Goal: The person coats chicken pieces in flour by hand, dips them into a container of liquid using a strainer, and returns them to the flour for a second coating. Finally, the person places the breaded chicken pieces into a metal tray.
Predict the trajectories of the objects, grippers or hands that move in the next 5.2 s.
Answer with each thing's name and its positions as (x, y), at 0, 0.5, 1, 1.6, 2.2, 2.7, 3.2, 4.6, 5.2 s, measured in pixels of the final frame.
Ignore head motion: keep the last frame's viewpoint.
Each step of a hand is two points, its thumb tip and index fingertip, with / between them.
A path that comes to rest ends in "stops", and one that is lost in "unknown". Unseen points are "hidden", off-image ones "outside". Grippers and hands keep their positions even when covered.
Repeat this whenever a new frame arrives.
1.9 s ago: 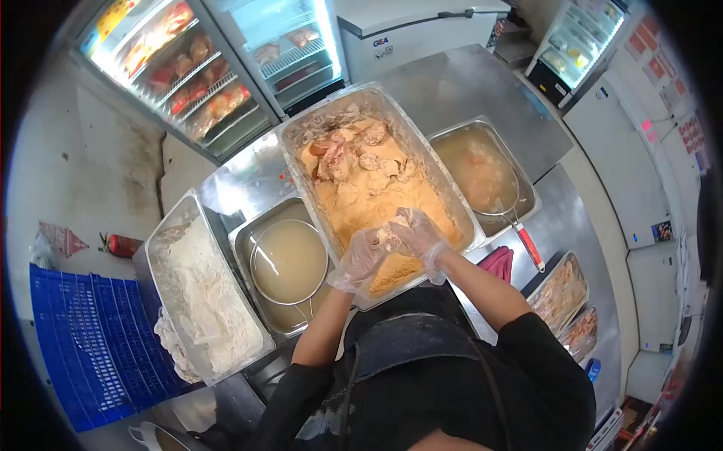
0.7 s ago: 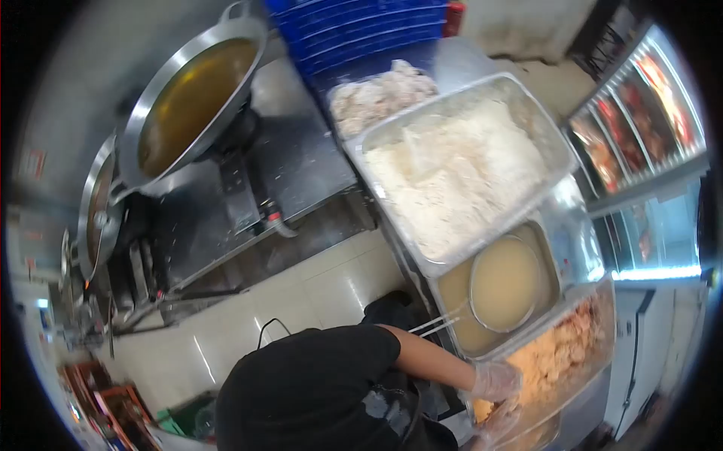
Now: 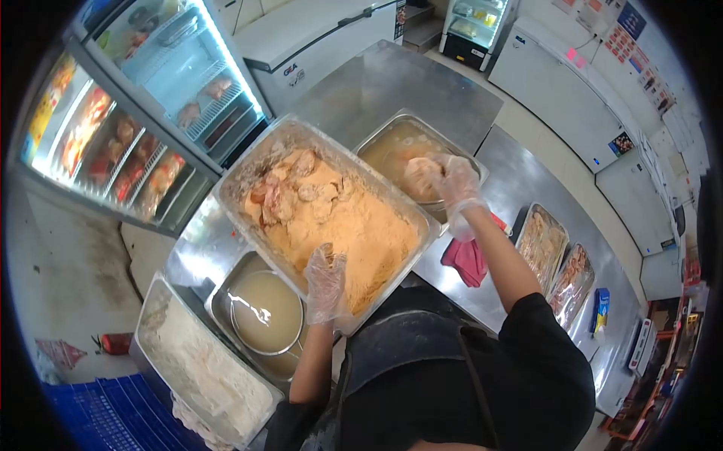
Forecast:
flour-coated chicken piece: (420, 175) (431, 171) (438, 170) (438, 170) (438, 170) (438, 170) (438, 170) hidden hidden
left hand: (341, 257)/(329, 247) (314, 205)/(292, 188) (342, 211)/(314, 198) (319, 228)/(311, 222) (361, 242)/(355, 234) (360, 259)/(357, 250) (319, 280)/(321, 272) (316, 277)/(314, 272) (312, 268)/(310, 257)
right hand: (429, 165)/(433, 163) (438, 162)/(450, 166) (397, 175)/(401, 172) (344, 230)/(348, 222) (359, 266)/(361, 256) (353, 275)/(353, 268) (366, 259)/(365, 253) (378, 219)/(375, 205) (375, 217)/(378, 216)

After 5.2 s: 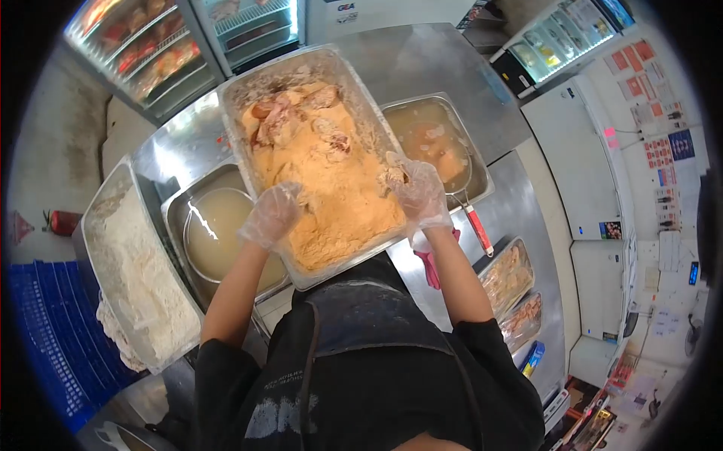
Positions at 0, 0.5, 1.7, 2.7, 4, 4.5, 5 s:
flour-coated chicken piece: (393, 173) (424, 139) (428, 143) hidden hidden hidden hidden
flour-coated chicken piece: (300, 197) (300, 196) (298, 190) (419, 161) (443, 155) hidden hidden
left hand: (290, 207)/(293, 194) (291, 201)/(294, 188) (296, 198)/(294, 180) (301, 208)/(311, 193) (311, 197)/(300, 183) (301, 172)/(286, 157) (324, 166)/(296, 156)
right hand: (383, 182)/(384, 182) (439, 139)/(437, 128) (441, 130)/(435, 117) (433, 157)/(423, 137) (452, 150)/(446, 137) (383, 139)/(382, 123) (310, 182)/(312, 165)

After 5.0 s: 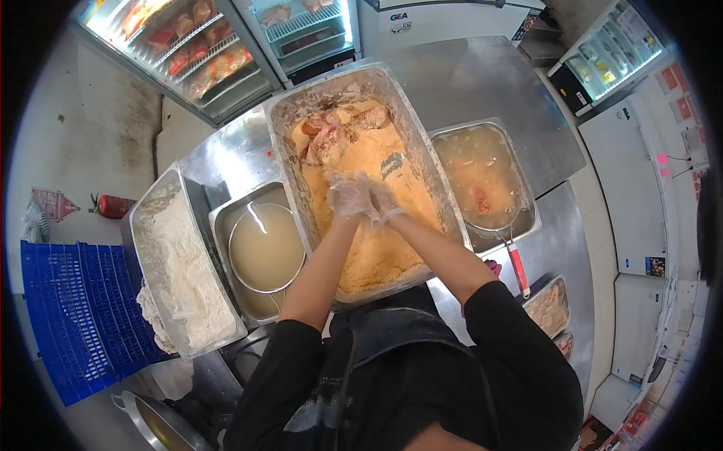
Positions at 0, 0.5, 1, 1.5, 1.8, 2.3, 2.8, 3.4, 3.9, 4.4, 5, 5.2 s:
flour-coated chicken piece: hidden hidden hidden hidden hidden (362, 214) (352, 221) (359, 220) (363, 219) (458, 183) (510, 169) (507, 180)
left hand: (370, 191)/(344, 178) (350, 198)/(347, 189) (360, 256)/(360, 238) (357, 230)/(357, 213) (357, 204)/(358, 202) (351, 225)/(346, 216) (365, 233)/(365, 224) (362, 234)/(359, 229) (361, 225)/(359, 216) (383, 203)/(376, 184) (388, 221)/(387, 194) (381, 219)/(378, 205)
right hand: (356, 205)/(360, 187) (409, 203)/(415, 189) (391, 263)/(396, 235) (390, 227)/(400, 219) (373, 242)/(385, 213) (367, 221)/(380, 205) (370, 224)/(366, 219) (358, 207)/(376, 215) (376, 220)/(381, 209) (464, 185)/(465, 170) (510, 163)/(514, 166) (507, 173)/(509, 177)

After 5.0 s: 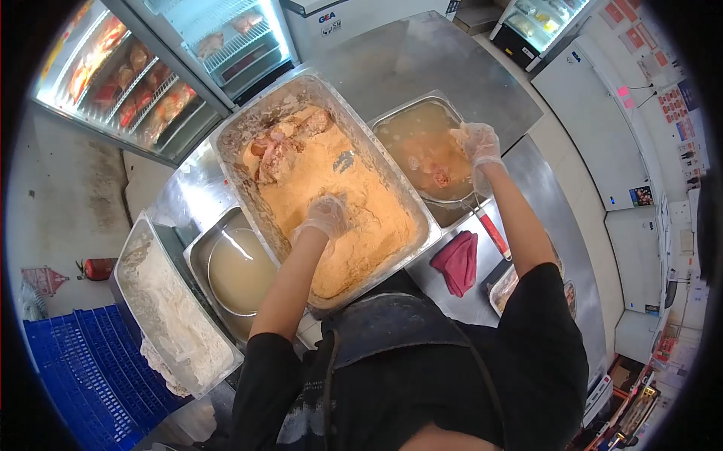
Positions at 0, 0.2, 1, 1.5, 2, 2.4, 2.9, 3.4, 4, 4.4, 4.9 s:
flour-coated chicken piece: hidden hidden (343, 225) (380, 191) (444, 146) (445, 158) (454, 157) hidden hidden hidden hidden
flour-coated chicken piece: hidden hidden hidden hidden hidden hidden (334, 210) (341, 220) (435, 131) (463, 139) (469, 177)
left hand: (350, 219)/(343, 193) (343, 218)/(339, 206) (352, 248)/(340, 209) (326, 221)/(317, 196) (354, 223)/(358, 207) (357, 224)/(348, 210) (344, 217)/(330, 203) (342, 231)/(337, 211) (345, 233)/(339, 219) (387, 231)/(389, 214) (400, 216)/(394, 190)
right hand: (456, 132)/(462, 134) (456, 143)/(460, 146) (349, 229)/(349, 217) (390, 180)/(385, 168) (442, 132)/(443, 125) (447, 135)/(451, 134) (463, 142)/(464, 133) (360, 221)/(349, 202) (447, 134)/(444, 125) (462, 137)/(460, 128) (467, 179)/(464, 170)

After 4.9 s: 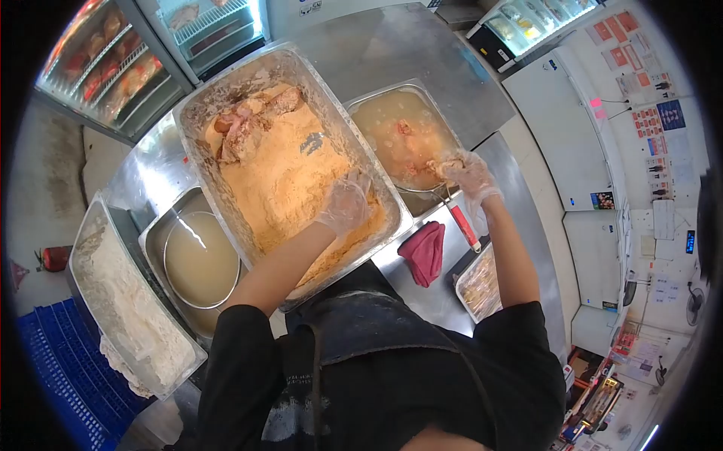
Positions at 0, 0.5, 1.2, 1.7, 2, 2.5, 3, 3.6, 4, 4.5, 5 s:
red-handled wire strainer: (418, 158) (418, 158) (418, 158) (418, 158) (418, 158) (416, 155) (436, 141) (438, 148) (439, 139) (437, 144) (350, 173)
flour-coated chicken piece: (445, 167) (444, 153) (442, 152) hidden hidden hidden hidden hidden hidden hidden hidden
batch of wet chicken pieces: hidden hidden hidden (418, 152) (418, 152) (414, 154) (432, 139) (429, 145) (432, 144) (428, 150) (340, 187)
left hand: (371, 203)/(365, 175) (350, 222)/(352, 198) (336, 211)/(339, 196) (305, 240)/(291, 226) (305, 243)/(290, 230) (302, 247)/(291, 240) (306, 248)/(293, 237) (301, 239)/(285, 235) (297, 233)/(282, 228) (291, 216)/(279, 209) (228, 187)/(243, 186)
right hand: (444, 170)/(441, 160) (447, 151)/(442, 145) (438, 148)/(439, 143) (320, 178)/(321, 157) (450, 206)/(457, 199) (455, 210)/(449, 226) (439, 225)/(428, 226) (444, 231)/(431, 234) (441, 222)/(431, 229) (445, 237)/(433, 244) (423, 244)/(434, 238)

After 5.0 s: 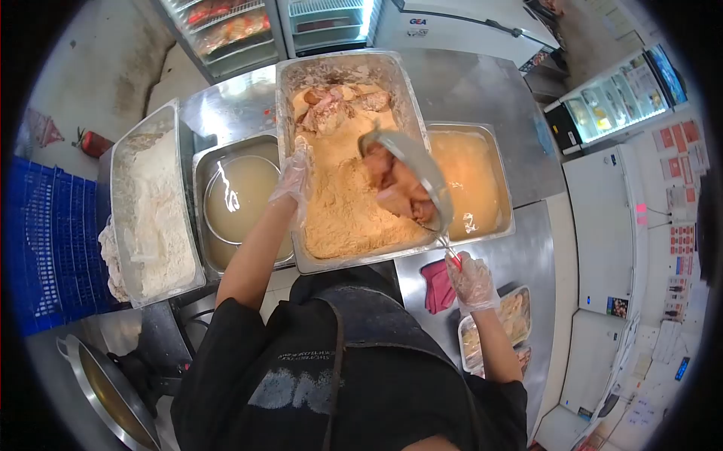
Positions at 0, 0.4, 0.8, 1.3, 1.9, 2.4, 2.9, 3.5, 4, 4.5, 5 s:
red-handled wire strainer: (409, 180) (395, 187) (493, 175) (463, 172) stops
batch of wet chicken pieces: (398, 186) (359, 199) (359, 199) (359, 199) (359, 199) (359, 199) (359, 199) (359, 199) (359, 199) (359, 199) (365, 208)
pile of floured chicken pieces: (334, 108) (334, 108) (335, 103) (346, 107) (336, 99) (340, 101) (334, 90) (341, 93) (341, 91) (336, 97) (339, 103)
left hand: (303, 144)/(315, 150) (323, 125)/(314, 122) (339, 124)/(321, 117) (343, 113)/(333, 99) (328, 89)/(313, 104) (334, 138)/(316, 128) (309, 95)/(305, 102) (324, 69)/(315, 89) (297, 81)/(308, 104) (322, 116)/(318, 131) (320, 198)/(321, 193)
right hand: (451, 262)/(462, 260) (458, 249)/(465, 244) (497, 242)/(483, 253) (463, 174)/(471, 178) (326, 116)/(326, 119) (358, 134)/(370, 133) (334, 108)/(343, 102) (357, 74)/(349, 86) (383, 96)/(378, 108) (342, 106)/(340, 124) (333, 169)/(344, 155)

